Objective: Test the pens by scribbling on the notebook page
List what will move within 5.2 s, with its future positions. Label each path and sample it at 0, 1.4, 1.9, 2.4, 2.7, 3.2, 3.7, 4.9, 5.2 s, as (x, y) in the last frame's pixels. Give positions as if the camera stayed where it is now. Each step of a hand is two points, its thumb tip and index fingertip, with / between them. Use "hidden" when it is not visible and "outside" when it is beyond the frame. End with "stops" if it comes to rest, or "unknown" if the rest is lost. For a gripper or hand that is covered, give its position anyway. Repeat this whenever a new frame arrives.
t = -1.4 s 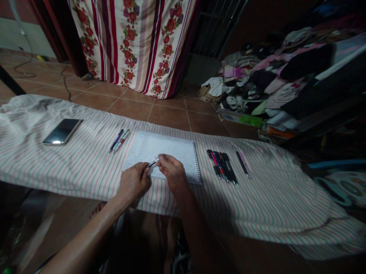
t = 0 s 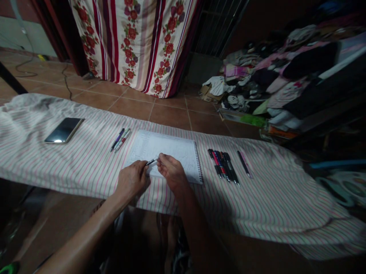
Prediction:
right hand: (159, 154)/(161, 157) (166, 151)/(165, 151) (169, 152)/(169, 152) (175, 155)/(174, 153) (181, 158)/(178, 156) (175, 161)/(175, 156) (173, 165)/(174, 157) (167, 161)/(162, 157) (166, 161)/(161, 159)

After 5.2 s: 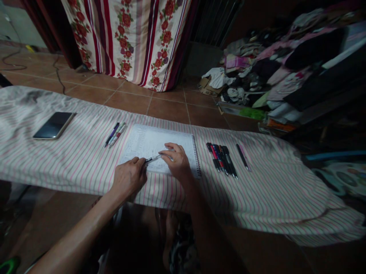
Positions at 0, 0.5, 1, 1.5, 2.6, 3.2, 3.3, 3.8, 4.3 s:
right hand: (163, 156)/(158, 154) (166, 153)/(163, 151) (161, 154)/(159, 151) (166, 153)/(162, 148) (161, 156)/(159, 156) (173, 152)/(173, 152) (173, 152)/(172, 152) (174, 151)/(173, 151) (169, 146)/(167, 147)

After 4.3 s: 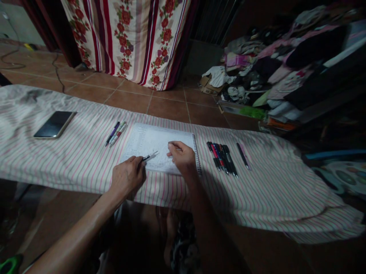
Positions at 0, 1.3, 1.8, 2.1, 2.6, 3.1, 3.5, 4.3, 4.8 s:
black and silver pen barrel: (144, 158) (136, 161) (139, 161) (143, 161) (146, 161) (146, 160) (146, 160) (145, 161) (148, 151)
thin white ink refill: hidden (154, 152) (175, 145) (175, 146) (172, 147) (172, 148) stops
left hand: (143, 164)/(142, 161) (136, 166)/(136, 164) (138, 166)/(138, 163) (142, 166)/(141, 164) (145, 165)/(144, 163) (146, 165)/(144, 163) (145, 166)/(144, 162) (144, 165)/(143, 162) (137, 154)/(136, 150)
right hand: (170, 144)/(168, 145) (168, 143)/(170, 146) (191, 142)/(190, 143) (186, 145)/(186, 146) (182, 147)/(184, 149) (181, 146)/(184, 149) (182, 146)/(185, 149) (153, 157)/(152, 153) (162, 148)/(163, 148)

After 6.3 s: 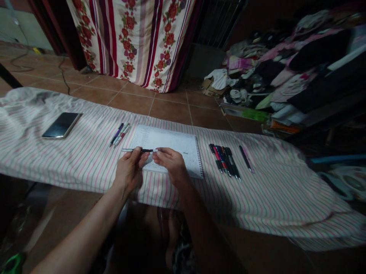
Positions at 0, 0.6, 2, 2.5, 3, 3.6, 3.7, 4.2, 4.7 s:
black and silver pen barrel: (138, 150) (133, 149) (133, 147) (130, 146) (131, 150) (132, 150) (131, 150) (138, 151) (142, 154)
left hand: (140, 149)/(139, 151) (139, 147)/(137, 149) (140, 148)/(139, 146) (136, 148)/(136, 146) (134, 150)/(135, 149) (136, 151)/(135, 151) (135, 151)/(134, 152) (141, 150)/(128, 138) (146, 151)/(143, 145)
right hand: (156, 151)/(157, 150) (148, 155)/(149, 153) (151, 153)/(151, 152) (150, 153)/(149, 151) (151, 149)/(151, 149) (160, 146)/(160, 147) (161, 145)/(162, 146) (166, 145)/(166, 146) (167, 146)/(167, 146)

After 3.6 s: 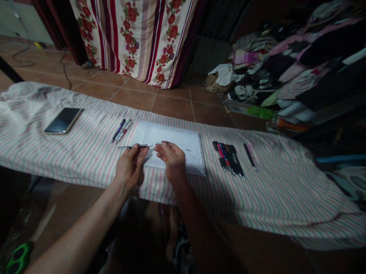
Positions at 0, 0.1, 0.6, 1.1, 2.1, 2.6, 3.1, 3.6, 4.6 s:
black and silver pen barrel: (134, 146) (134, 146) (140, 148) (145, 151) (145, 150) (143, 147) (143, 147) (145, 150) (151, 156)
left hand: (138, 147)/(137, 147) (138, 147)/(137, 148) (144, 146)/(130, 134) (149, 148)/(145, 141) (146, 151)/(149, 147) (151, 151)/(154, 148) (151, 151)/(153, 149) (145, 155)/(153, 150) (153, 159)/(157, 153)
right hand: (163, 142)/(163, 143) (165, 142)/(165, 143) (169, 142)/(169, 142) (171, 142)/(170, 143) (167, 144)/(166, 145) (156, 147)/(157, 147) (154, 150)/(156, 149) (165, 145)/(166, 146) (172, 144)/(173, 145)

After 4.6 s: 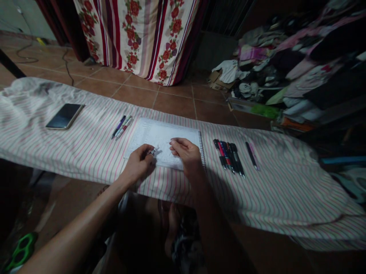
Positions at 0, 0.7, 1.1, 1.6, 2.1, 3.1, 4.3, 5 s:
black and silver pen barrel: (150, 153) (145, 151) (145, 151) (146, 153) (142, 151) (144, 152) (142, 155) (140, 155)
thin white ink refill: hidden hidden hidden hidden (181, 147) (181, 147) (180, 143) (177, 140)
left hand: (152, 155)/(156, 150) (152, 151)/(154, 147) (154, 151)/(154, 148) (154, 151)/(154, 152) (152, 150)/(151, 153) (154, 151)/(152, 154) (152, 154)/(152, 156) (151, 153)/(150, 157)
right hand: (171, 141)/(172, 141) (164, 144)/(164, 144) (160, 146)/(161, 147) (156, 150)/(156, 146) (194, 148)/(193, 147) (194, 150)/(190, 147) (184, 146)/(182, 144) (182, 142)/(180, 137)

